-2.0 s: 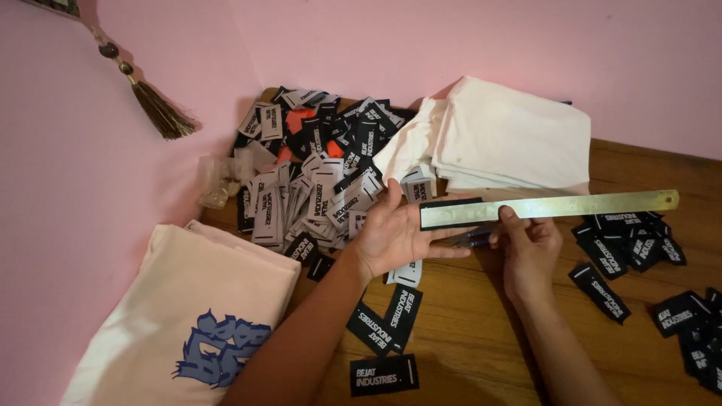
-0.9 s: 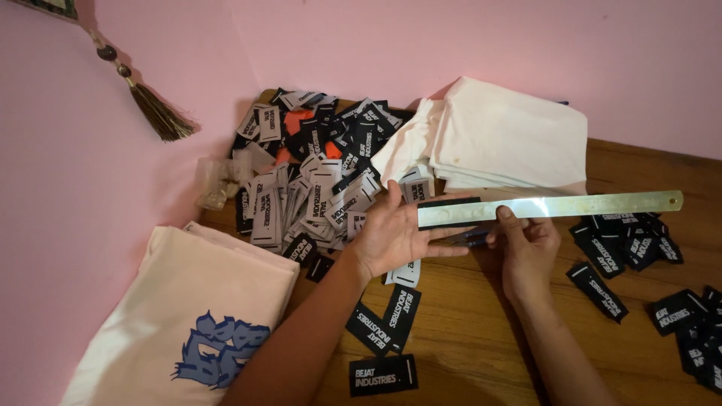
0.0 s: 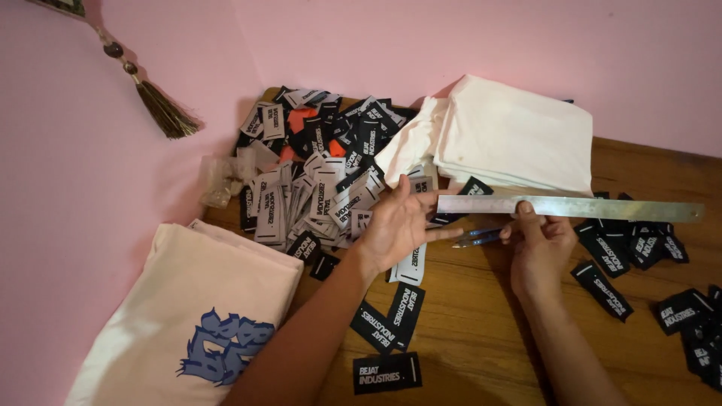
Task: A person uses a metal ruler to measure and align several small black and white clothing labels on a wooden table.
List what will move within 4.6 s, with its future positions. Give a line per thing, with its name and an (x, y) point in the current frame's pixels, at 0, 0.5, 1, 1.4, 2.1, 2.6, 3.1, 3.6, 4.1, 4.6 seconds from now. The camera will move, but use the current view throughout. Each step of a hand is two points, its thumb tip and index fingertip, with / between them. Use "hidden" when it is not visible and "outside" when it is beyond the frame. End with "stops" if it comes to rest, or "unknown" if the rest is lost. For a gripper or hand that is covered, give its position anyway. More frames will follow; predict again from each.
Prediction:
metal ruler: (569, 208) (581, 208) (582, 210) (577, 211) (577, 216) (579, 216) (574, 217) (584, 246) (602, 244) (594, 175)
black clothing label: (463, 201) (458, 204) (456, 196) (454, 197) (449, 198) (447, 199) (445, 200) (452, 215) hidden hidden
left hand: (398, 170)/(462, 189) (397, 175)/(449, 189) (399, 179)/(444, 183) (401, 181)/(443, 182) (438, 205)/(439, 184) (435, 205)/(437, 186) (439, 204)/(441, 186) (441, 195)/(436, 186) (438, 194)/(438, 186) (411, 183)/(413, 172)
right hand: (524, 202)/(527, 207) (532, 201)/(536, 203) (532, 203)/(537, 206) (526, 205)/(533, 210) (522, 206)/(527, 208) (520, 202)/(536, 183) (515, 203)/(520, 194) (445, 236)/(470, 197) (518, 224)/(521, 201) (624, 229)/(635, 213)

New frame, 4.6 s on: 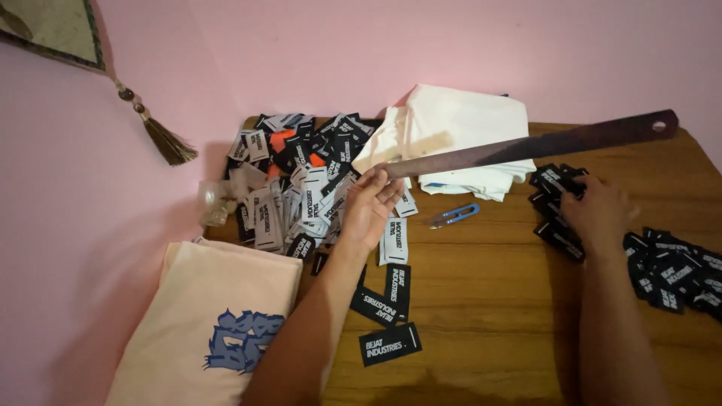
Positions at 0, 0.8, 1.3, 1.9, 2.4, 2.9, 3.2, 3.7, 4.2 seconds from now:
metal ruler: (528, 148) (509, 123) (513, 123) (510, 130) (507, 125) (501, 129) (508, 141) (510, 144) (513, 145)
bunch of black labels: (675, 271) (675, 271) (675, 271) (658, 262) (662, 246) (653, 206) (620, 181) (578, 194) (585, 189)
right hand: (570, 195)/(577, 182) (548, 185)/(568, 169) (557, 200)/(573, 185) (632, 275)/(663, 244) (613, 243)/(656, 233) (662, 221)/(667, 199) (624, 193)/(636, 172) (563, 216)/(549, 186) (603, 177)/(593, 175)

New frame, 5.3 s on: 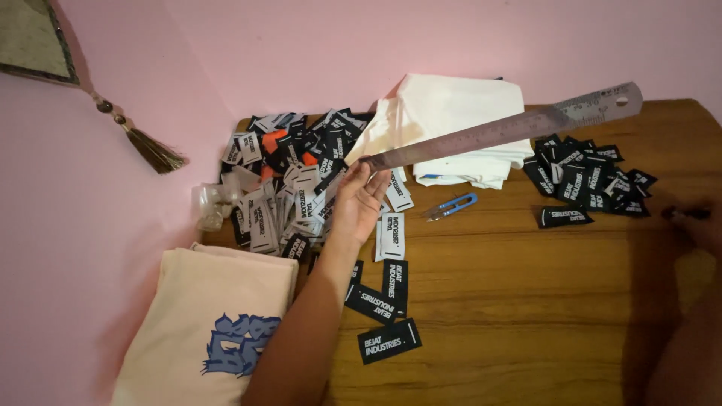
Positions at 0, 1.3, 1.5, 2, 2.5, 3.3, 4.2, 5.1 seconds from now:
metal ruler: (502, 132) (507, 135) (496, 119) (499, 174) (509, 164) (500, 172) (505, 178) (504, 183)
black clothing label: hidden hidden hidden hidden hidden (380, 190) (399, 162) (400, 171)
left hand: (370, 168)/(367, 163) (371, 168)/(366, 164) (371, 165)/(367, 160) (390, 173)/(391, 167) (388, 183)/(396, 174) (400, 182)/(396, 185) (389, 169)/(389, 168) (383, 166)/(396, 159)
right hand: (664, 211)/(672, 201) (600, 127)/(609, 104) (597, 126)/(593, 119) (487, 163)/(477, 152) (518, 148)/(506, 152) (505, 160)/(498, 163) (476, 175)/(482, 166) (471, 180)/(478, 172)

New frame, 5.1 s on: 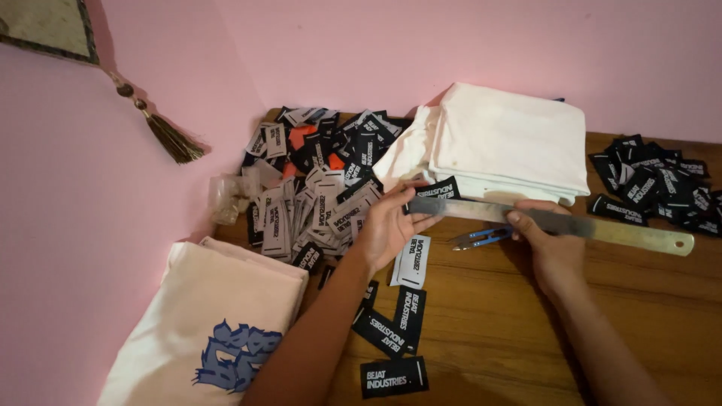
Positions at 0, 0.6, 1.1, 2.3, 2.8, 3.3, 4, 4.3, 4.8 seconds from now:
metal ruler: (548, 222) (558, 223) (564, 221) (558, 219) (554, 220) (556, 220) (557, 220) (559, 219) (566, 214)
black clothing label: (432, 194) (447, 214) (449, 219) (452, 218) (451, 218) (451, 218) (451, 218) (449, 213) (423, 204)
left hand: (414, 187)/(429, 179) (410, 187)/(455, 202) (386, 179)/(467, 202) (381, 172)/(455, 200) (380, 174)/(439, 197) (378, 173)/(438, 196) (380, 174)/(410, 226) (388, 173)/(461, 192) (425, 196)/(428, 188)
right hand: (509, 213)/(519, 204) (515, 216)/(522, 211) (521, 218)/(527, 213) (521, 214)/(526, 213) (520, 215)/(525, 211) (518, 214)/(525, 212) (517, 216)/(524, 211) (521, 213)/(528, 211) (531, 204)/(539, 201)

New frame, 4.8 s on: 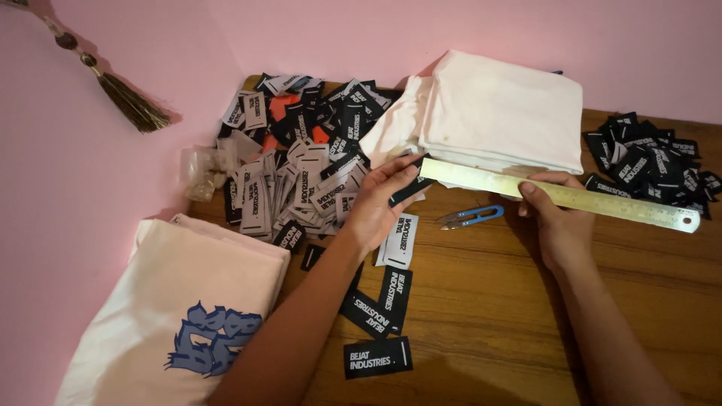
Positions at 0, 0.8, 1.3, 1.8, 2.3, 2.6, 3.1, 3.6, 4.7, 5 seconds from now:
black clothing label: (412, 183) (422, 195) (425, 196) (423, 198) (422, 203) stops
left hand: (414, 174)/(417, 166) (422, 179)/(419, 160) (421, 177)/(421, 163) (419, 178)/(422, 165) (418, 181)/(424, 164) (414, 183)/(421, 167) (420, 178)/(428, 160) (419, 177)/(426, 160) (421, 179)/(433, 162) (421, 179)/(433, 160)
right hand: (523, 184)/(531, 181) (517, 186)/(523, 185) (517, 186)/(526, 185) (515, 185)/(524, 181) (512, 188)/(519, 182) stops

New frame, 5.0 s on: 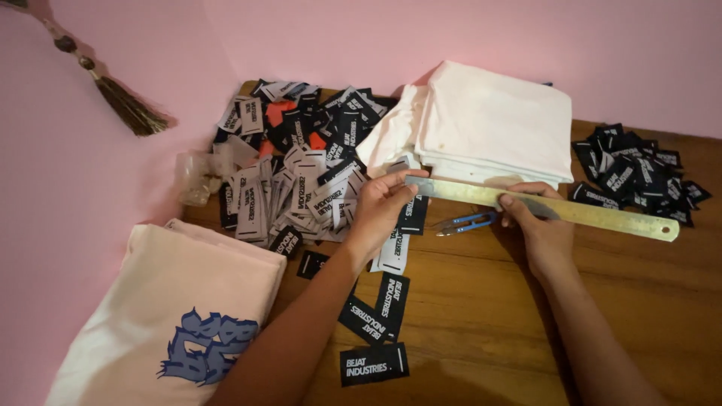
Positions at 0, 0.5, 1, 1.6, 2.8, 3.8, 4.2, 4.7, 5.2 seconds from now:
black clothing label: (414, 209) (413, 207) (419, 204) (420, 204) (431, 180) (422, 190) (428, 183) (427, 189) (425, 196)
left hand: (417, 185)/(429, 166) (415, 186)/(426, 168) (420, 188)/(428, 171) (421, 185)/(424, 170) (416, 175)/(418, 169) (393, 161)/(424, 169) (385, 159)/(397, 156) (371, 156)/(391, 161) (370, 155)/(425, 169)

